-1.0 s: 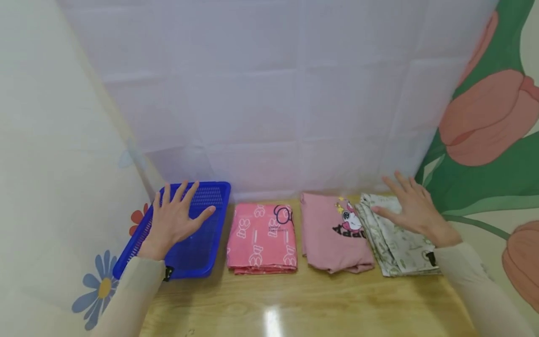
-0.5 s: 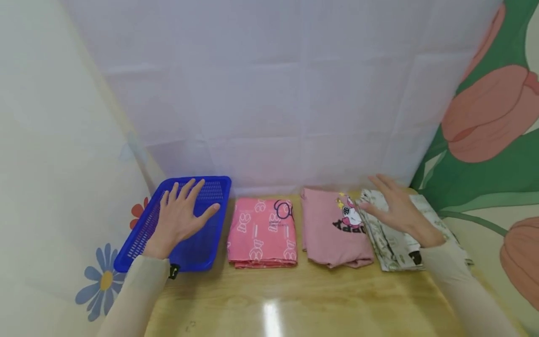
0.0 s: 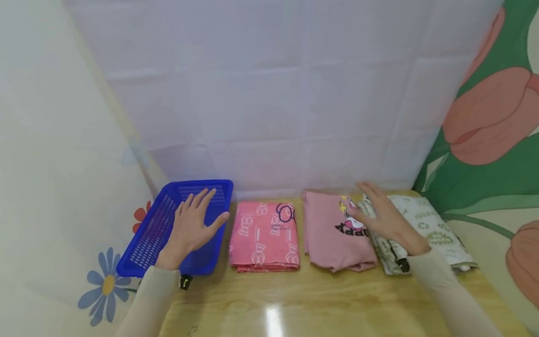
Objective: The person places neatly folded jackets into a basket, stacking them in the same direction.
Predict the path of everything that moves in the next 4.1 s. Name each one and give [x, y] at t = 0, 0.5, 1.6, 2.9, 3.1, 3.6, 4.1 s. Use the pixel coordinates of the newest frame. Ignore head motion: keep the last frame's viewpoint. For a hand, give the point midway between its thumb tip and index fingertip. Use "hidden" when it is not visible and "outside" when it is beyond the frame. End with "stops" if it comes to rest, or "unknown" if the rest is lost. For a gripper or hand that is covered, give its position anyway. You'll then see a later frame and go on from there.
left hand: [211, 202] [222, 205] [243, 218] [246, 226] [246, 227] [240, 228] [240, 227]
right hand: [344, 197] [335, 200] [312, 212] [287, 222] [283, 225] [274, 228] [271, 231]

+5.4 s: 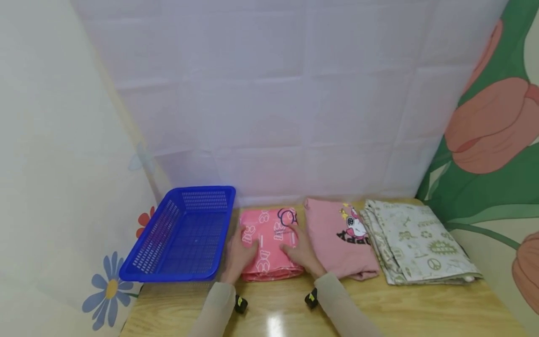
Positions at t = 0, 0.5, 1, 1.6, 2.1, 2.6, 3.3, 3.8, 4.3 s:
bright pink folded jacket with white lettering: [270, 242] [270, 244] [269, 244] [272, 238] [272, 232] [265, 227] [245, 226] [231, 219] [212, 216]
left hand: [241, 232] [241, 236] [242, 236] [244, 229] [243, 222] [234, 215] [214, 213] [198, 207] [182, 201]
right hand: [276, 235] [277, 236] [278, 237] [280, 229] [281, 222] [276, 214] [258, 210] [243, 207] [226, 203]

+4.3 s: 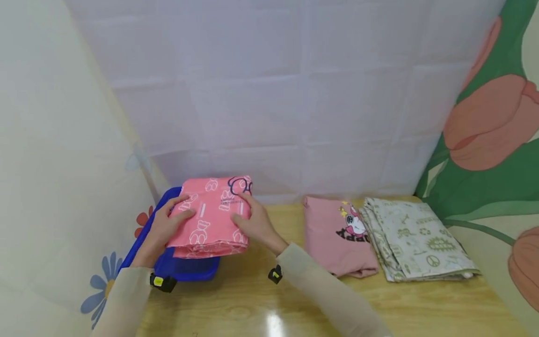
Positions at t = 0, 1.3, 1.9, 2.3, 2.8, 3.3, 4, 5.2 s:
bright pink folded jacket with white lettering: [211, 215] [182, 218] [183, 225] [182, 231] [185, 235] [188, 238] stops
left hand: [181, 200] [149, 206] [155, 211] [155, 218] [159, 226] [158, 217] [168, 211] [204, 203]
right hand: [225, 203] [193, 209] [197, 217] [195, 222] [194, 229] [189, 228] [198, 219] [246, 203]

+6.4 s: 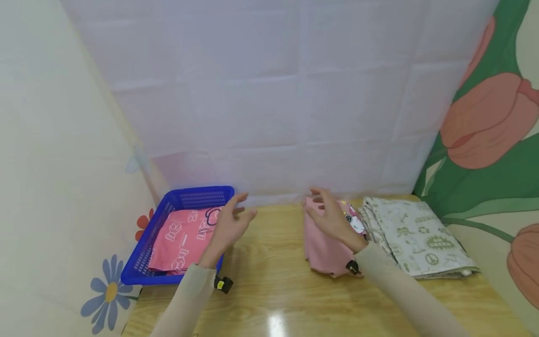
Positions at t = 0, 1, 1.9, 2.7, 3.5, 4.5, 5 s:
left hand: [243, 202] [272, 212] [283, 219] [295, 227] [306, 228] stops
right hand: [298, 197] [331, 203] [342, 213] [344, 220] [342, 221] [339, 227] [340, 226]

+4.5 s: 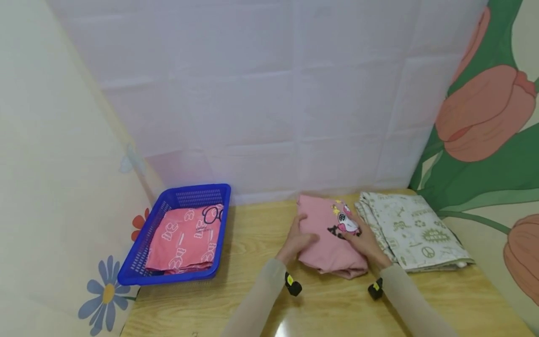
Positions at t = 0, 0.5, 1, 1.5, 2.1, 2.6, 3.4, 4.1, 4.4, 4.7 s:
light pink folded jacket with cartoon print: [332, 235] [331, 236] [327, 232] [316, 229] [298, 224] [283, 218] [251, 217] [223, 217] [208, 219] [197, 221]
left hand: [303, 226] [302, 224] [298, 220] [287, 214] [269, 210] [253, 204] [224, 201] [195, 200] [182, 201] [173, 202]
right hand: [336, 223] [337, 222] [336, 217] [326, 212] [309, 207] [295, 201] [268, 199] [240, 198] [226, 200] [216, 202]

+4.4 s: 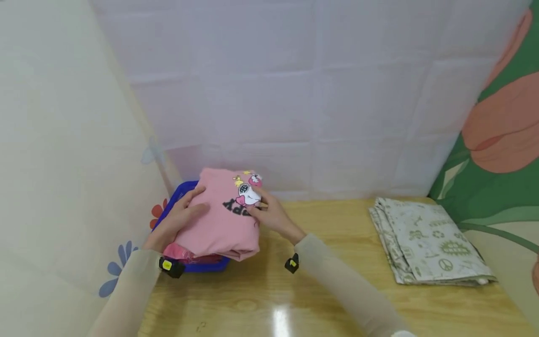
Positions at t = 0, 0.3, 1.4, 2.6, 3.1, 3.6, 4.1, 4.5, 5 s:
light pink folded jacket with cartoon print: [221, 213] [211, 215] [193, 218] [193, 221] [197, 224] stops
left hand: [197, 194] [188, 195] [170, 201] [168, 205] [162, 200] [172, 196] [199, 200] [221, 199] [248, 198]
right hand: [239, 196] [229, 197] [210, 204] [208, 209] [211, 208] [226, 204] [264, 200] [283, 202] [311, 197]

